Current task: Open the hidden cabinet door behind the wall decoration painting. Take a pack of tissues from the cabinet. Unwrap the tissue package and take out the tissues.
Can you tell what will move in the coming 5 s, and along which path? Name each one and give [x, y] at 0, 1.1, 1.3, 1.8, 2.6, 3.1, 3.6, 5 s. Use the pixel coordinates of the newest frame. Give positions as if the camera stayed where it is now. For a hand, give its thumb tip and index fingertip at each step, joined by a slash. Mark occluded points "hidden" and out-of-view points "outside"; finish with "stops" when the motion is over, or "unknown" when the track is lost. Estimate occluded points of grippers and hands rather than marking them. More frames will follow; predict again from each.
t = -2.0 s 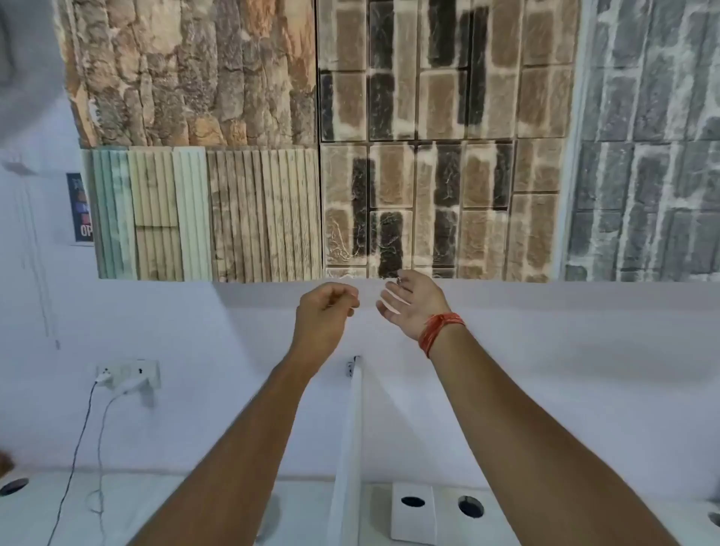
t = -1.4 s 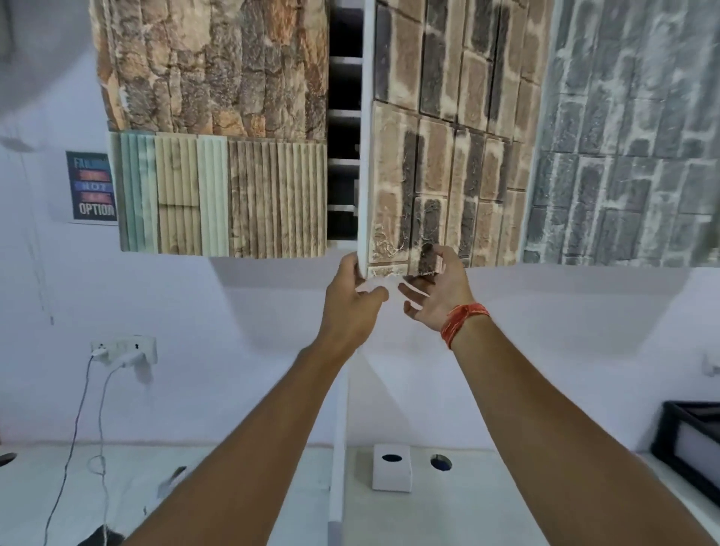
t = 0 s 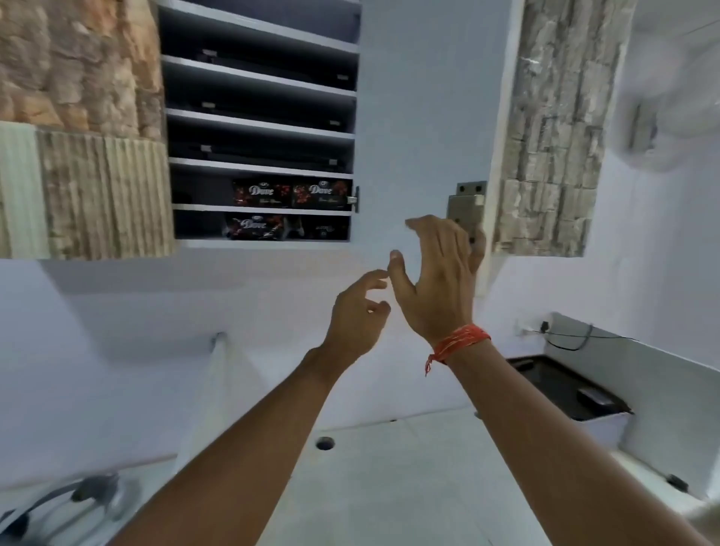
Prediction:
brick-patterned cabinet door: [433, 129] [385, 179] [385, 179] [385, 179] hidden hidden hidden hidden
black and clear Dove tissue wrapper: [257, 226] [241, 223] [243, 226] [250, 236] [270, 411] [256, 434] [266, 445] [269, 437]
stack of white tissues: hidden hidden hidden [253, 223] [282, 424] [267, 478] [277, 510] [287, 512]
left hand: [389, 304]/[387, 276] [238, 245]/[229, 219] [211, 230]/[201, 223] [213, 269]/[215, 277] [250, 447]/[266, 450] [254, 496]/[253, 491] [248, 519]/[256, 509] [251, 515]/[256, 511]
right hand: [399, 251]/[411, 226] [261, 221]/[272, 225] [260, 221]/[281, 211] [270, 250]/[269, 237] [290, 447]/[285, 435] [275, 473]/[277, 464] [279, 474]/[280, 483] [283, 492]/[286, 492]

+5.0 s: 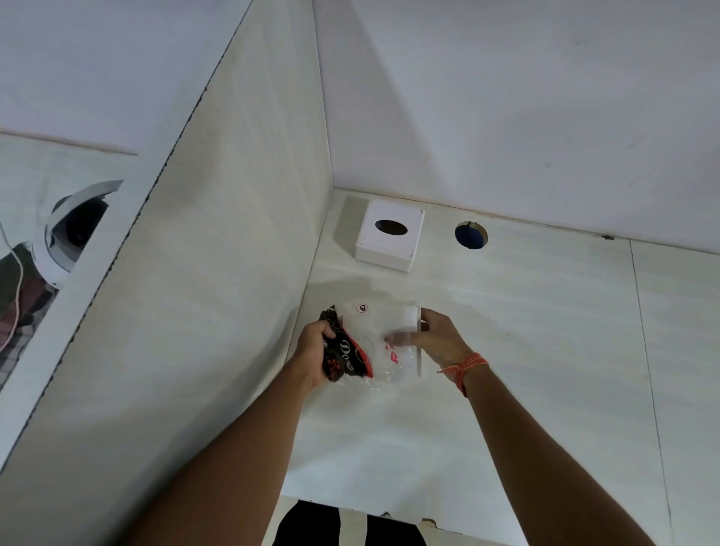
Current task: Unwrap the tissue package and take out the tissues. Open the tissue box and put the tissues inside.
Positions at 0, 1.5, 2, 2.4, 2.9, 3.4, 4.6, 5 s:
black and clear Dove tissue wrapper: [358, 350] [333, 335] stops
stack of white tissues: [388, 341] [375, 340] [375, 340] [375, 340] [375, 340] [375, 340] [383, 333] [384, 313]
white tissue box with oval slot: [389, 234] [390, 249] [412, 290] [426, 296] [425, 290] [449, 284] [457, 298] [479, 308]
gray square tissue box lid: hidden hidden [383, 292] [399, 295] [399, 287] [378, 250] [355, 254] [355, 254]
left hand: [336, 337]/[344, 334] [342, 235]/[339, 241] [400, 259]/[399, 276] [412, 300]/[409, 278] [412, 288]/[405, 277] [394, 249]/[379, 248] [405, 337]/[348, 325] [397, 314]/[384, 314]
right hand: [384, 342]/[392, 321] [399, 244]/[402, 230] [409, 300]/[419, 272] [443, 271]/[432, 275] [442, 265]/[430, 277] [486, 266]/[464, 273] [501, 290]/[480, 291] [523, 301]/[504, 299]

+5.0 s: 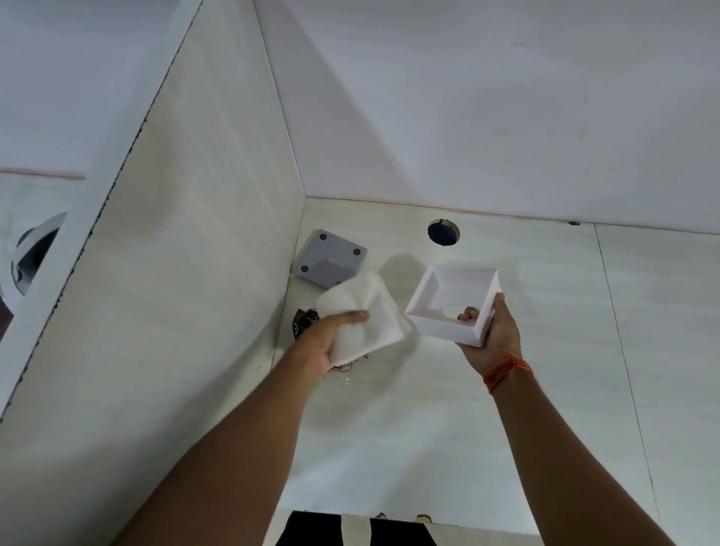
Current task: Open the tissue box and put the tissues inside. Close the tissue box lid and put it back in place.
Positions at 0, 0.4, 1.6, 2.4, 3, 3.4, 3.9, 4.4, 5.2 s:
stack of white tissues: [362, 317] [359, 303] [370, 342] [365, 342] [363, 342] [369, 344] [369, 344] hidden hidden
white tissue box with oval slot: [453, 304] [392, 339] [403, 341] [371, 348] stops
gray square tissue box lid: [331, 259] [331, 259] [331, 259] [331, 259] [331, 259] [333, 260] [362, 274] [368, 345] [367, 348]
left hand: [373, 317]/[362, 318] [359, 311]/[369, 303] [354, 330]/[345, 329] [359, 362]/[351, 331] [354, 363]/[350, 329] [316, 267]/[304, 256] [329, 278]/[335, 276] [333, 347]/[337, 338] [335, 354]/[341, 355]
right hand: [494, 293]/[477, 293] [415, 305]/[398, 311] [390, 330]/[405, 319] [386, 348]/[382, 315] [380, 355]/[372, 334] [361, 276]/[365, 270] [397, 268]/[399, 269] [405, 336]/[404, 332] [403, 340]/[402, 335]

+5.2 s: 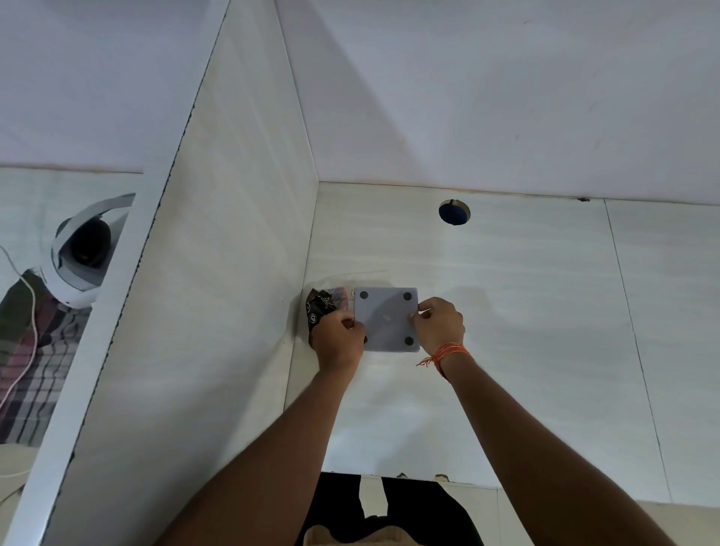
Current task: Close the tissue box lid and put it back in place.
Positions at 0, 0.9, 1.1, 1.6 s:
white tissue box with oval slot: [387, 326] [381, 287] [387, 281] [393, 248]
gray square tissue box lid: [386, 319] [385, 309] [423, 282] hidden
left hand: [355, 327]/[361, 328] [360, 270]/[367, 290] [365, 263]/[360, 265] [371, 246]/[378, 245]
right hand: [418, 313]/[417, 309] [428, 312]/[422, 285] [426, 273]/[423, 275] [417, 237]/[405, 237]

